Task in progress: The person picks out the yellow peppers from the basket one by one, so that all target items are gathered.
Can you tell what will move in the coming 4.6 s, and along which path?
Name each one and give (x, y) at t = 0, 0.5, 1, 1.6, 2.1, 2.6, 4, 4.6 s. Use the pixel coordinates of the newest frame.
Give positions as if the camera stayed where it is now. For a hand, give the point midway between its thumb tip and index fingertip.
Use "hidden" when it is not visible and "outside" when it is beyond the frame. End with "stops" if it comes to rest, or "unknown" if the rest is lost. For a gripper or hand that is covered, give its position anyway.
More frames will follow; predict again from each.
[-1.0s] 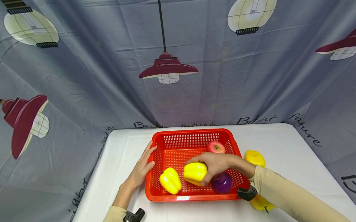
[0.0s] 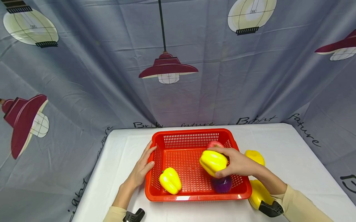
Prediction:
yellow bell pepper: (214, 163) (227, 160) (243, 156) (263, 156) (276, 157) (287, 160) (275, 163) (274, 162)
right hand: (214, 162) (228, 159) (244, 155) (265, 153) (278, 154) (290, 156) (278, 159) (280, 158)

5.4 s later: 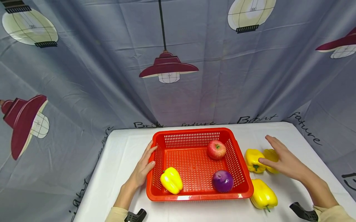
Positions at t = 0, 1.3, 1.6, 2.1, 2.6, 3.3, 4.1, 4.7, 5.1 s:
right hand: (267, 147) (209, 151) (200, 158) (193, 164) (186, 169) (179, 176) (173, 179) stops

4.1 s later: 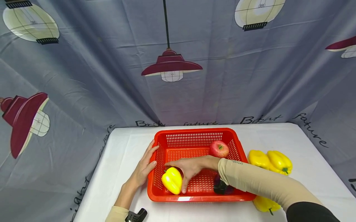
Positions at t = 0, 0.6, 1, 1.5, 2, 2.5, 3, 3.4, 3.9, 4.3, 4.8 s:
yellow bell pepper: (172, 181) (173, 181) (174, 178) (175, 172) (181, 168) (190, 167) (203, 166) (216, 163) (228, 163) (243, 166) (255, 172)
right hand: (175, 179) (175, 183) (177, 181) (177, 175) (184, 170) (193, 169) (206, 166) (221, 163) (233, 163) (248, 166) (260, 170)

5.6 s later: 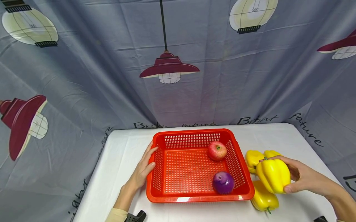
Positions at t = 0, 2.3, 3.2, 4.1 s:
yellow bell pepper: (273, 176) (286, 193) stops
right hand: (278, 173) (289, 190) (290, 187) (299, 177)

